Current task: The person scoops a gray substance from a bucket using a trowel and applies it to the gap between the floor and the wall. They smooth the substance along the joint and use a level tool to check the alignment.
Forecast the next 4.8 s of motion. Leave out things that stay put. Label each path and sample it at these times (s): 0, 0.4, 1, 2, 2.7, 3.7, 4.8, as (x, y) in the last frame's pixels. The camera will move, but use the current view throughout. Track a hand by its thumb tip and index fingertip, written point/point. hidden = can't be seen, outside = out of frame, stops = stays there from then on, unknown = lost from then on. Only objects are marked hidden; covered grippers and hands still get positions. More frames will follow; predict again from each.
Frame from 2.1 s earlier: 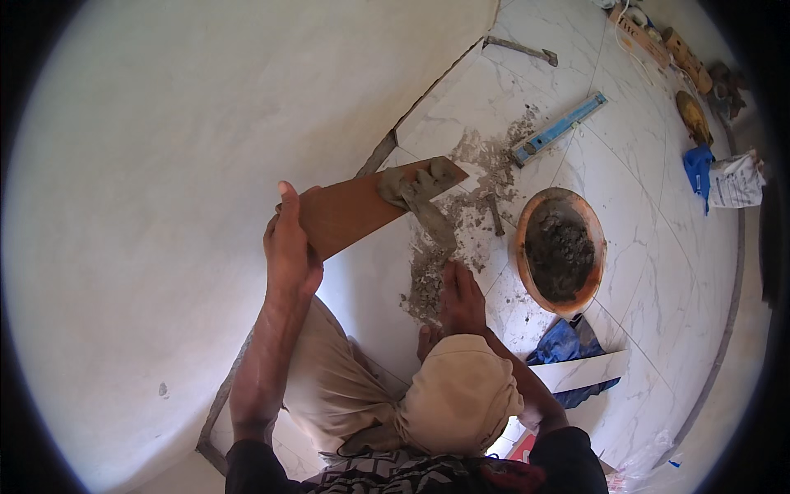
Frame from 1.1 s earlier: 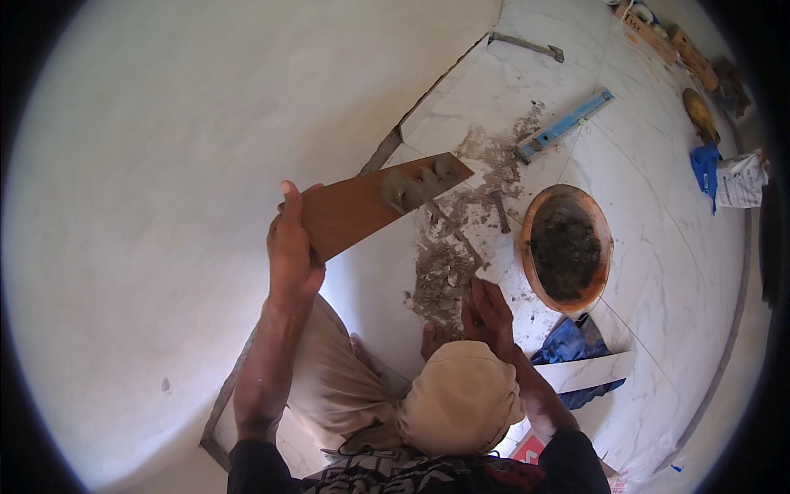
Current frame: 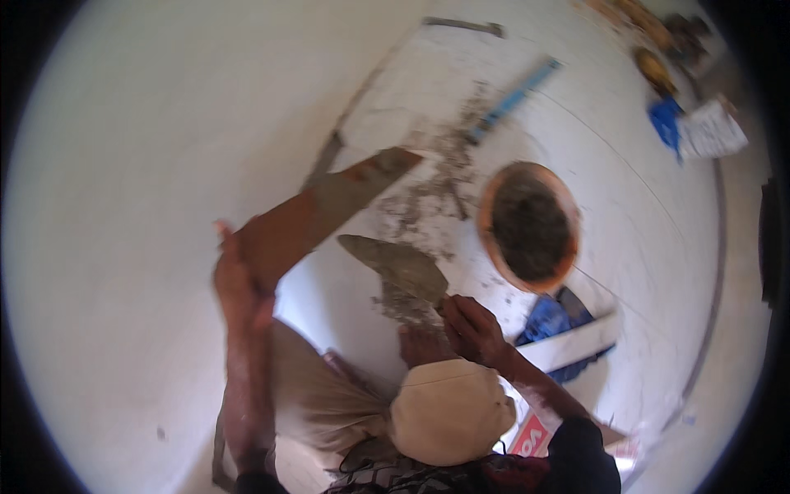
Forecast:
long tile strip with brown back: (323, 207) (330, 209) (324, 214) (328, 212) (333, 210) (322, 215) (312, 222)
pointed trowel with wooden handle: (410, 270) (567, 219) (541, 215) (537, 225) (523, 236) (527, 233) (385, 231)
right hand: (451, 320)/(447, 304) (594, 274)/(593, 262) (569, 235)/(571, 222) (562, 248)/(570, 244) (553, 235)/(573, 238) (563, 275)/(558, 267) (434, 292)/(420, 269)

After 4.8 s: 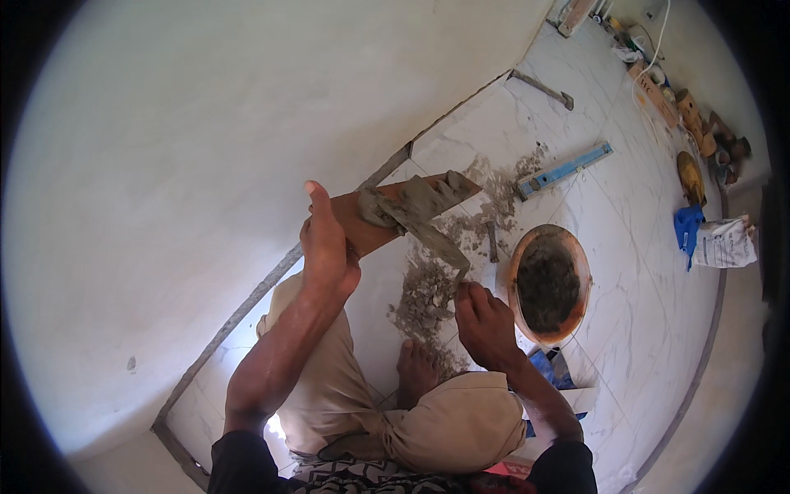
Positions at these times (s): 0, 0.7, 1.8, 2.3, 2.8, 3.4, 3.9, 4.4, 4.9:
pointed trowel with wooden handle: (441, 245) (429, 260) (407, 229) (446, 298) (573, 280) (564, 264) (553, 276) (547, 288) (560, 285)
left hand: (309, 179)/(346, 193) (313, 189)/(354, 197) (311, 188)/(341, 201) (306, 190)/(336, 200) (301, 191)/(326, 202) (297, 191)/(318, 205) (297, 190)/(321, 202) (299, 190)/(321, 204) (282, 199)/(310, 215)
right hand: (464, 313)/(462, 288) (447, 324)/(444, 300) (451, 279)/(438, 281) (485, 343)/(480, 338) (589, 312)/(593, 312) (575, 288)/(576, 288) (576, 293)/(578, 287) (573, 309)/(578, 309) (582, 322)/(576, 317)

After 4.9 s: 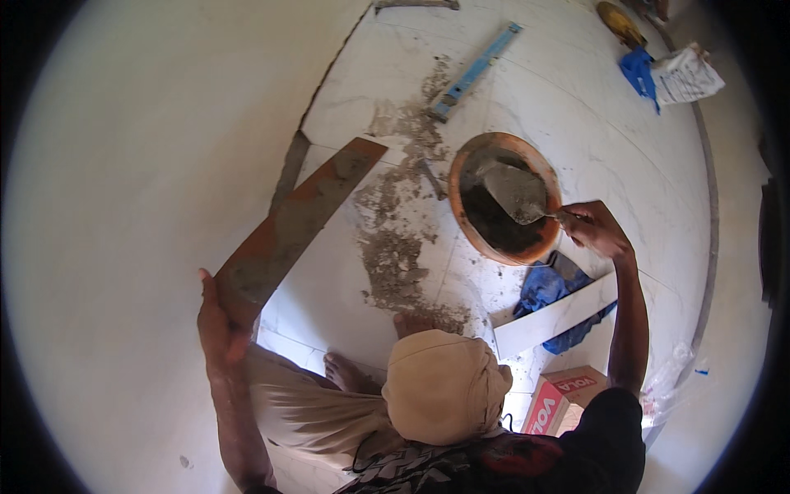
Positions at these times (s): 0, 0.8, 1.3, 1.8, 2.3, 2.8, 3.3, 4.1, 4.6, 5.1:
long tile strip with brown back: (296, 222) (288, 229) (289, 231) (289, 231) (296, 224) (292, 226) (293, 223) (290, 234) stops
pointed trowel with wooden handle: (518, 194) (405, 176) (402, 189) (508, 177) (526, 198) (511, 197) (509, 192) (527, 195) (419, 200) (389, 191)
right hand: (559, 224)/(553, 220) (411, 227)/(411, 206) (410, 245)/(406, 226) (511, 254)/(518, 233) (563, 223)/(560, 213) (537, 198)/(543, 191) (541, 198)/(542, 187) (574, 208)/(575, 213) (478, 245)/(477, 228) (415, 245)/(417, 228)

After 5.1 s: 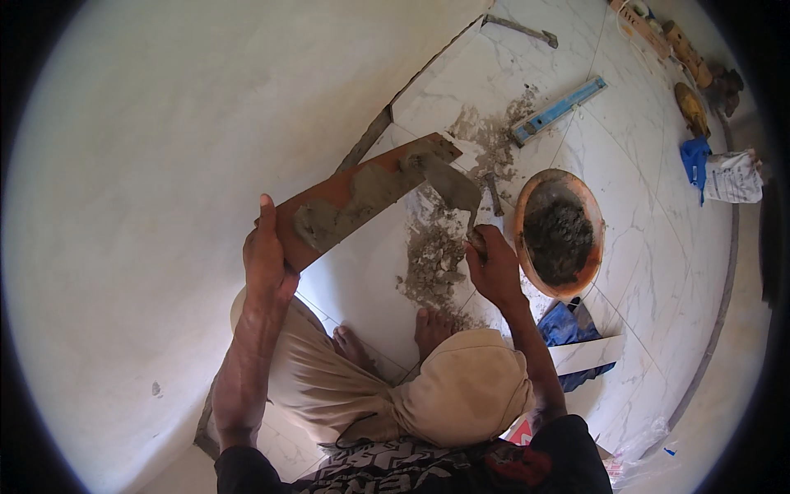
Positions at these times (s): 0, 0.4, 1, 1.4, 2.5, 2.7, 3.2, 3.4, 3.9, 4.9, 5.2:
long tile strip with brown back: (359, 196) (360, 196) (359, 194) (356, 194) (356, 184) (360, 182) (359, 185) (369, 197) (376, 217) (348, 210) (344, 207)
pointed trowel with wooden handle: (458, 190) (444, 201) (448, 216) (464, 190) (441, 237) (439, 238) (571, 248) (560, 248) stops
left hand: (262, 198)/(290, 202) (262, 199)/(291, 203) (262, 200)/(290, 203) (260, 201)/(289, 204) (257, 203)/(283, 206) (259, 197)/(286, 201) (256, 194)/(281, 199) (261, 239)/(288, 237) (284, 273)/(304, 264) (278, 299)/(281, 288) (277, 298)/(282, 287)
right hand: (469, 248)/(476, 232) (459, 254)/(461, 241) (466, 268)/(468, 257) (462, 248)/(471, 240) (449, 273)/(453, 272) (445, 272)/(449, 268) (577, 294)/(577, 289) (577, 276)/(578, 272) (464, 166)/(462, 167) (416, 132)/(414, 129) (407, 126)/(407, 123)

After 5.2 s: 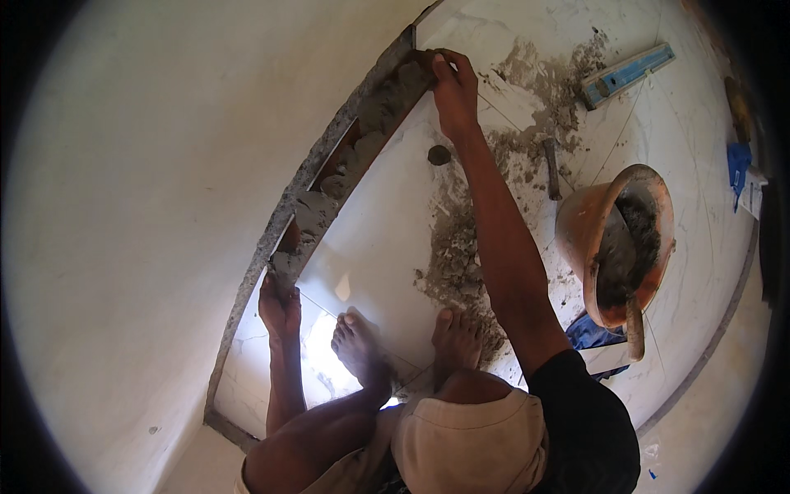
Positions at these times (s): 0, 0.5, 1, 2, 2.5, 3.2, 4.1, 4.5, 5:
long tile strip with brown back: (343, 168) (331, 158) (320, 155) (317, 149) (319, 142) (310, 169) (308, 181) (305, 180) (321, 143)
left hand: (267, 280)/(271, 265) (262, 277)/(267, 264) (251, 284)/(258, 268) (254, 278)/(252, 277) (257, 273)/(259, 278) (264, 271)/(264, 278) (265, 275)/(264, 278) (265, 271)/(264, 275) (260, 271)/(259, 279)
right hand: (437, 57)/(435, 52) (434, 49)/(431, 49) (421, 39)/(418, 39) (399, 43)/(418, 34) (397, 40)/(411, 35) (409, 36)/(419, 39) (406, 38)/(409, 60) (408, 35)/(406, 59) (393, 48)/(411, 51)

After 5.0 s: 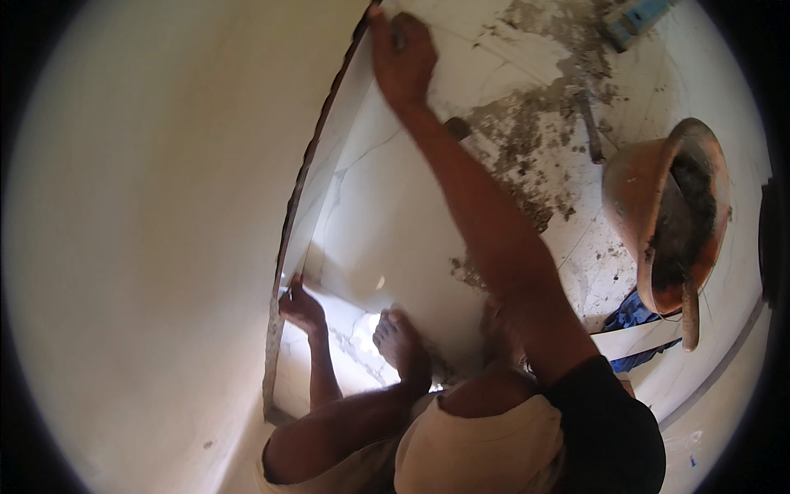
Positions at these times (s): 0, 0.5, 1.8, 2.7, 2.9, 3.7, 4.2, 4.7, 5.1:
long tile strip with brown back: (326, 138) (322, 140) (328, 145) (328, 169) (328, 170) (328, 167) (329, 167) (321, 167) (326, 152)
left hand: (294, 275)/(295, 283) (290, 277)/(293, 279) (296, 273)/(296, 276) (304, 266)/(301, 267) (307, 266)/(304, 266) (306, 262)/(305, 270) (306, 262)/(305, 268) (293, 268)/(292, 273) (295, 266)/(293, 272)
right hand: (374, 19)/(398, 17) (356, 31)/(388, 19) (360, 32)/(387, 18) (375, 26)/(400, 10) (376, 23)/(400, 9) (374, 21)/(394, 7) (375, 23)/(397, 8) (376, 28)/(396, 13) (370, 39)/(389, 23)

